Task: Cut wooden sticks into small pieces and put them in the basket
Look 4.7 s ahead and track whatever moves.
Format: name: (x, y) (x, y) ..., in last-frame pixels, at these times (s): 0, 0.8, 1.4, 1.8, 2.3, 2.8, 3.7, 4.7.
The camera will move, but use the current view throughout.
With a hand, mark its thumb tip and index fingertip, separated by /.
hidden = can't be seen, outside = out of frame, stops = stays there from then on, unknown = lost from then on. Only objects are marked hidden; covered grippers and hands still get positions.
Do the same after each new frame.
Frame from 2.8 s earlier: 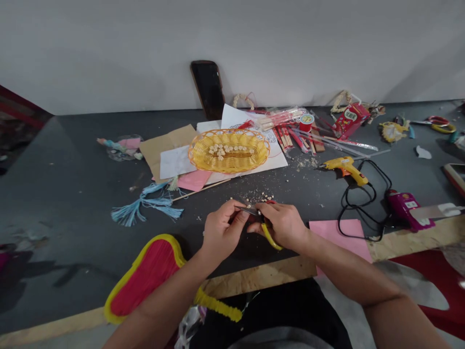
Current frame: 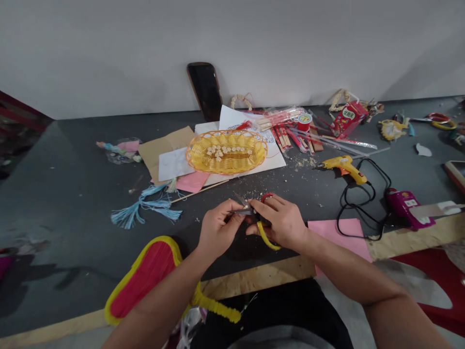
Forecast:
scissors with yellow and red handles: (259, 217) (259, 219) (260, 221) (260, 216) (274, 198) (272, 199) (285, 195) (273, 200)
small wooden stick piece: (246, 207) (246, 210) (245, 207) (245, 204) (254, 209) (256, 211) (249, 207) (248, 201)
left hand: (246, 211)/(248, 217) (246, 214)/(249, 221) (248, 212)/(248, 218) (244, 209)/(246, 213) (246, 213)/(254, 211) (247, 214)/(255, 214) (243, 211)/(250, 209) (243, 205)/(248, 204)
right hand: (250, 227)/(249, 202) (249, 231)/(249, 204) (250, 231)/(249, 208) (248, 234)/(249, 205) (259, 212)/(261, 198) (258, 217)/(260, 202) (267, 207)/(269, 195) (264, 206)/(262, 193)

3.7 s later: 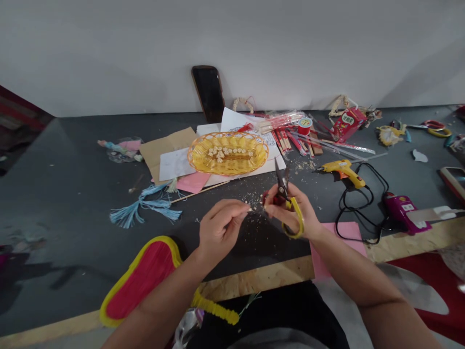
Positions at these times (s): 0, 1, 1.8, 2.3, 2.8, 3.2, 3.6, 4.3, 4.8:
scissors with yellow and red handles: (285, 197) (273, 202) (262, 216) stops
right hand: (267, 208)/(269, 196) (264, 208)/(262, 195) (249, 233)/(251, 207) (249, 229)/(251, 207) (251, 224)/(253, 205) (249, 228)/(253, 204) (250, 228)/(253, 204) (251, 224)/(252, 207) (248, 231)/(251, 206)

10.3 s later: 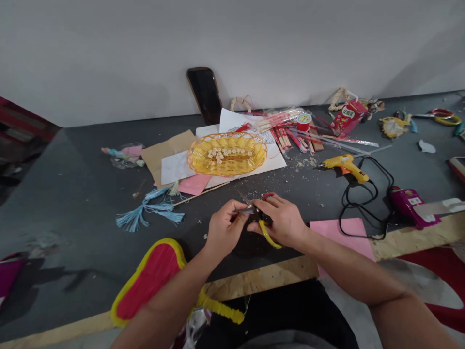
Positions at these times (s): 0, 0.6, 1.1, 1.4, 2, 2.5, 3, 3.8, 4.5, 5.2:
right hand: (247, 228)/(251, 204) (249, 226)/(258, 201) (248, 227)/(262, 211) (251, 225)/(260, 211) (254, 225)/(263, 216) (254, 221)/(265, 214) (251, 224)/(263, 213) (249, 225)/(265, 214) (254, 225)/(262, 216) (249, 229)/(261, 218)

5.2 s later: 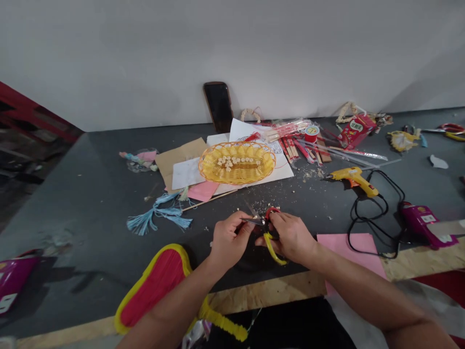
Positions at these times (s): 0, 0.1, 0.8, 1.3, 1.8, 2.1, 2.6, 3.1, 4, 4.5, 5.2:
left hand: (251, 221)/(255, 227) (251, 221)/(255, 227) (254, 219)/(256, 227) (250, 215)/(253, 216) (251, 219)/(255, 224) (250, 218)/(254, 222) (252, 218)/(254, 218) (250, 217)/(251, 217) (249, 218)/(252, 222) (252, 219)/(254, 224) (248, 215)/(251, 216)

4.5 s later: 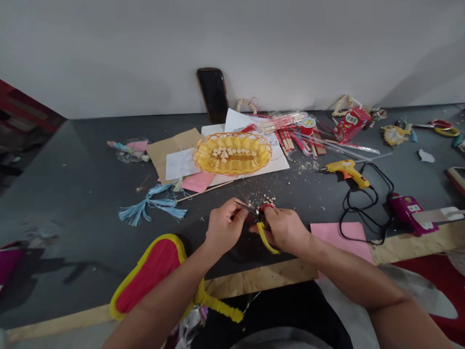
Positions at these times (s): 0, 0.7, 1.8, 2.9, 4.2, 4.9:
scissors with yellow and red handles: (261, 217) (261, 213) (262, 212) (262, 216) (291, 188) (287, 189)
left hand: (247, 208)/(249, 213) (244, 205)/(247, 206) (246, 205)/(247, 208) (251, 210)/(251, 218) (243, 198)/(246, 197) (245, 201)/(250, 204)
right hand: (254, 226)/(264, 218) (252, 225)/(265, 217) (254, 223)/(266, 215) (253, 225)/(267, 219) (290, 193)/(304, 187) (259, 148)/(256, 151)

